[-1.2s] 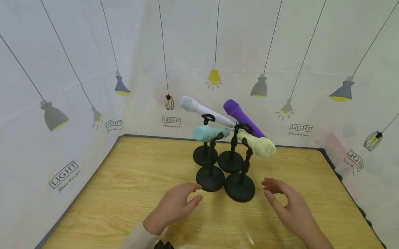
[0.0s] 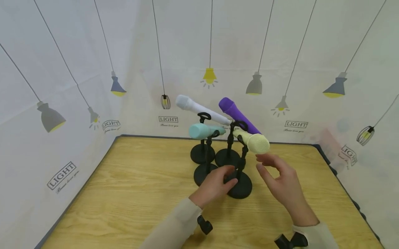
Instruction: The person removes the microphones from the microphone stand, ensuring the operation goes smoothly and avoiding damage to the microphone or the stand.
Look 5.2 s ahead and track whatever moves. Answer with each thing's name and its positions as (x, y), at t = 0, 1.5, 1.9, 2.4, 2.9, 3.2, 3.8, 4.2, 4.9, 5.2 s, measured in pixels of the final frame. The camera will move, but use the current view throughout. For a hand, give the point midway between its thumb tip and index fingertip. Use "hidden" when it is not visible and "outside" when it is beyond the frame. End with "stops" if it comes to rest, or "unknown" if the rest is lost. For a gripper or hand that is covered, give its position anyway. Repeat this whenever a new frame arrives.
pale yellow microphone: (249, 140) (247, 151) (240, 159) (231, 167) (227, 169) (226, 169) (223, 169) (223, 169) (219, 168) (216, 168)
black microphone stand: (240, 170) (238, 180) (234, 188) (230, 194) (228, 197) stops
left hand: (235, 170) (240, 178) (237, 186) (232, 195) (230, 198) (229, 198) (229, 199) stops
right hand: (255, 159) (254, 159) (245, 162) (231, 165) (223, 167) (222, 168) (216, 168) (216, 168) (211, 167) (209, 166)

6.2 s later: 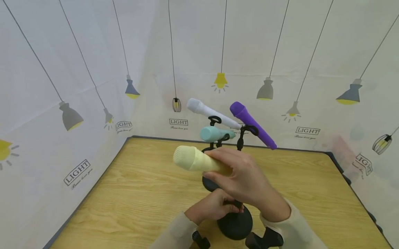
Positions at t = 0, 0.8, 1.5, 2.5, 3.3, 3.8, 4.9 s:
pale yellow microphone: (212, 164) (199, 166) (237, 153) (270, 172) (282, 204) (281, 211) (280, 218)
black microphone stand: (238, 205) (237, 214) (240, 201) stops
right hand: (204, 163) (190, 166) (229, 153) (260, 166) (273, 185) (273, 192) (274, 206)

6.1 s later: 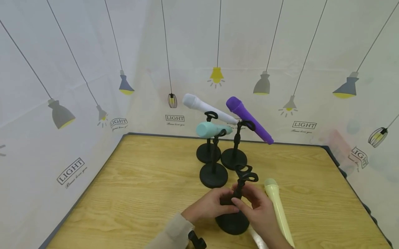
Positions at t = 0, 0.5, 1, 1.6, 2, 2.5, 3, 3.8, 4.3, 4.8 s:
black microphone stand: (237, 196) (237, 195) (237, 195) (237, 196) (237, 195) (232, 195) (214, 194) (185, 179) (169, 167) (157, 156)
left hand: (238, 200) (239, 201) (239, 196) (239, 197) (239, 199) (235, 198) (218, 196) (190, 180) (176, 168) (162, 159)
right hand: (235, 188) (233, 189) (234, 187) (231, 188) (232, 189) (234, 189) (221, 186) (195, 175) (185, 171) (177, 169)

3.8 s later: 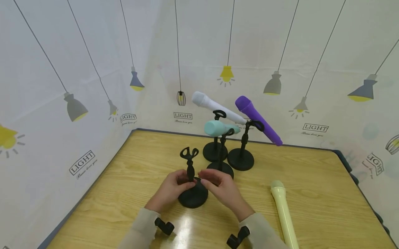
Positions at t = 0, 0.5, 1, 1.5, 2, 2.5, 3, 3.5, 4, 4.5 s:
black microphone stand: (191, 176) (176, 164) (164, 153) (157, 147) (151, 142) stops
left hand: (196, 178) (182, 165) (169, 156) (162, 150) (156, 145) (154, 146) (168, 152) (196, 162) (216, 166) (221, 162)
right hand: (201, 173) (191, 169) (183, 166) (176, 164) (176, 164) (176, 165) (184, 168) (198, 168) (209, 166) (224, 166)

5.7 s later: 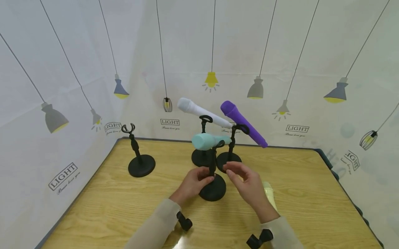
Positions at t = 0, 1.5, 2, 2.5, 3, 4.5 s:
light teal microphone: (211, 141) (216, 160) (218, 160) (217, 161) (214, 161) (200, 161)
black microphone stand: (213, 171) (219, 189) (219, 189) (219, 189) (219, 188) (219, 195)
left hand: (214, 172) (220, 191) stops
right hand: (225, 166) (225, 161) (217, 159) (216, 160) (214, 161) (198, 161)

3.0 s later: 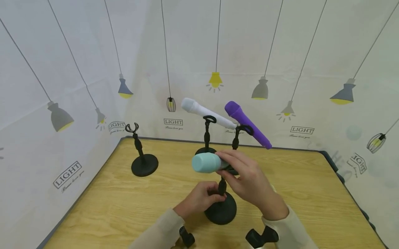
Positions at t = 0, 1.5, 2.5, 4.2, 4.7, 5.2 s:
light teal microphone: (218, 163) (204, 162) (202, 161) (186, 172) (187, 171) (201, 164)
black microphone stand: (222, 190) (222, 197) (222, 198) hidden hidden (222, 206)
right hand: (217, 162) (202, 162) (198, 161) (181, 173) (182, 172) (195, 165)

